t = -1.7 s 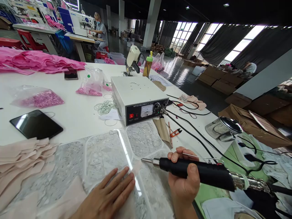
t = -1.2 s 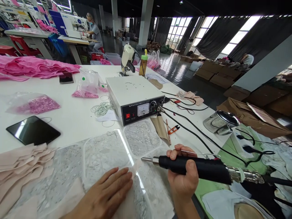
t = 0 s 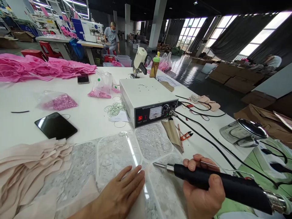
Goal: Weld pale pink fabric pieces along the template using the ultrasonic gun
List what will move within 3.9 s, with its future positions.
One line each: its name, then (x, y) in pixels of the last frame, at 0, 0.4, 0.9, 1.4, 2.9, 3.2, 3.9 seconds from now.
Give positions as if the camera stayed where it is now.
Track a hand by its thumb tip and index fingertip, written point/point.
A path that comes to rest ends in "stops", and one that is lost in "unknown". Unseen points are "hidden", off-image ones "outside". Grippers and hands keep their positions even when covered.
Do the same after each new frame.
black ultrasonic welding gun: (218, 185) (219, 184) (223, 186) (221, 186) (213, 183) (213, 189) (214, 188)
left hand: (132, 198)/(148, 180) (131, 196)/(148, 180) (131, 196)/(149, 181) (127, 195)/(148, 181) stops
right hand: (214, 174)/(202, 161) (215, 174)/(202, 161) (221, 178)/(203, 166) (217, 179)/(201, 166) (203, 172)/(196, 167) (202, 179)/(193, 171) (204, 179)/(193, 171)

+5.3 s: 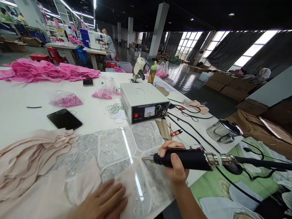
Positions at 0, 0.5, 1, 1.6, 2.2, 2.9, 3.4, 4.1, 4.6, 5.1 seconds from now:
black ultrasonic welding gun: (185, 159) (198, 172) (206, 185) (213, 196) (218, 202) (201, 181) (204, 186) (187, 172) (183, 172) (177, 168)
pale pink fabric piece: hidden (106, 169) (108, 166) (109, 163) (112, 163) (109, 163) (109, 162) (106, 165) stops
right hand: (175, 154)/(171, 149) (185, 166)/(179, 159) (193, 181)/(185, 170) (201, 194)/(191, 180) (203, 200)/(194, 184) (196, 180)/(186, 169) (199, 185)/(189, 175) (182, 171)/(174, 163) (179, 170)/(172, 165) (173, 166)/(166, 161)

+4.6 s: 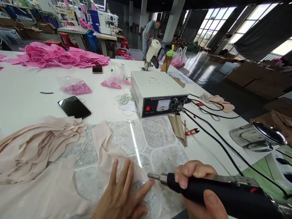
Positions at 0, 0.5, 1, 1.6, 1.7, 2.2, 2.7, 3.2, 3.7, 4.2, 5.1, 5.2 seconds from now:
black ultrasonic welding gun: (217, 193) (207, 186) (202, 182) (194, 179) (194, 178) (184, 175) (183, 174) (182, 169) (180, 167) (178, 165) (228, 213) (230, 214)
pale pink fabric piece: (112, 159) (112, 158) (112, 159) (112, 159) (112, 159) (111, 159) (111, 159) (112, 159) (112, 159) (113, 160) (116, 172) (117, 172)
left hand: (146, 207)/(155, 180) (151, 208)/(156, 179) (151, 208)/(156, 180) (150, 207)/(154, 178) (150, 207)/(154, 178) (152, 207)/(153, 177) (151, 207)/(153, 178) (149, 208)/(152, 179) (149, 204)/(152, 178) (147, 204)/(153, 177) (116, 168)/(134, 163) (121, 164)/(133, 162)
right hand: (210, 190)/(197, 178) (200, 183)/(189, 172) (192, 176)/(182, 169) (183, 175)/(175, 166) (181, 173)/(175, 166) (174, 167)/(167, 159) (172, 166)/(166, 161) (171, 160)/(166, 154) (171, 159)/(165, 153) (167, 156)/(163, 153) (216, 202)/(202, 187) (211, 195)/(201, 183)

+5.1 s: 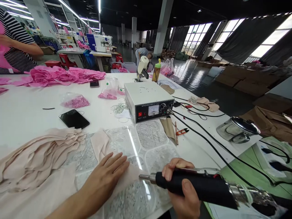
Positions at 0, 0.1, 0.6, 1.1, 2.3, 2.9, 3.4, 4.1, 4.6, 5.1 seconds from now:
black ultrasonic welding gun: (196, 186) (199, 187) (220, 190) (230, 200) (234, 211) (227, 204) (225, 201) (226, 207) (226, 207) (223, 209)
pale pink fabric piece: (114, 173) (115, 174) (115, 167) (125, 157) (127, 179) (129, 177) (125, 178) (124, 182) stops
left hand: (114, 170)/(130, 164) (118, 166)/(130, 164) (129, 170)/(140, 162) (130, 151)/(133, 145) (149, 164)/(148, 171) (149, 172)/(155, 177) (147, 174)/(151, 177) stops
right hand: (188, 179)/(179, 171) (186, 175)/(179, 168) (208, 177)/(200, 169) (220, 187)/(209, 178) (224, 200)/(212, 185) (218, 194)/(208, 180) (218, 195)/(207, 180) (224, 204)/(208, 184) (222, 204)/(206, 186) (213, 201)/(202, 191)

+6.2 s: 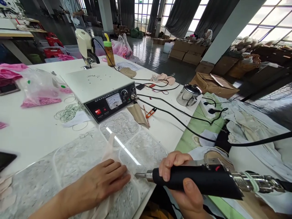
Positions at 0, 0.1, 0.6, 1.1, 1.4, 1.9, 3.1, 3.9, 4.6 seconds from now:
black ultrasonic welding gun: (196, 179) (196, 179) (194, 179) (196, 180) (198, 181) (198, 180) hidden (193, 180) (183, 177)
left hand: (119, 180)/(135, 180) (119, 179)/(134, 180) (117, 181)/(134, 178) (116, 182)/(133, 177) (117, 183)/(133, 177) (120, 184)/(134, 177) (120, 186)/(133, 178) (112, 187)/(129, 176) (116, 188)/(130, 177)
right hand: (188, 177)/(176, 166) (187, 178)/(175, 167) (183, 179)/(174, 167) (181, 182)/(174, 167) (182, 183)/(175, 169) (186, 180)/(176, 167) unknown

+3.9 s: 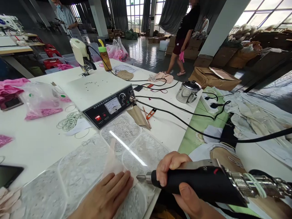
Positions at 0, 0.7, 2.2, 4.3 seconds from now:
black ultrasonic welding gun: (197, 183) (186, 180) (183, 180) (169, 169)
pale pink fabric piece: (106, 196) (106, 197) (104, 204) (110, 189)
left hand: (118, 193)/(134, 181) (121, 195)/(134, 181) (114, 197)/(128, 181) (117, 195)/(127, 180)
right hand: (181, 185)/(174, 171) (169, 184)/(164, 170) (173, 179)/(165, 170) (153, 171)/(150, 160)

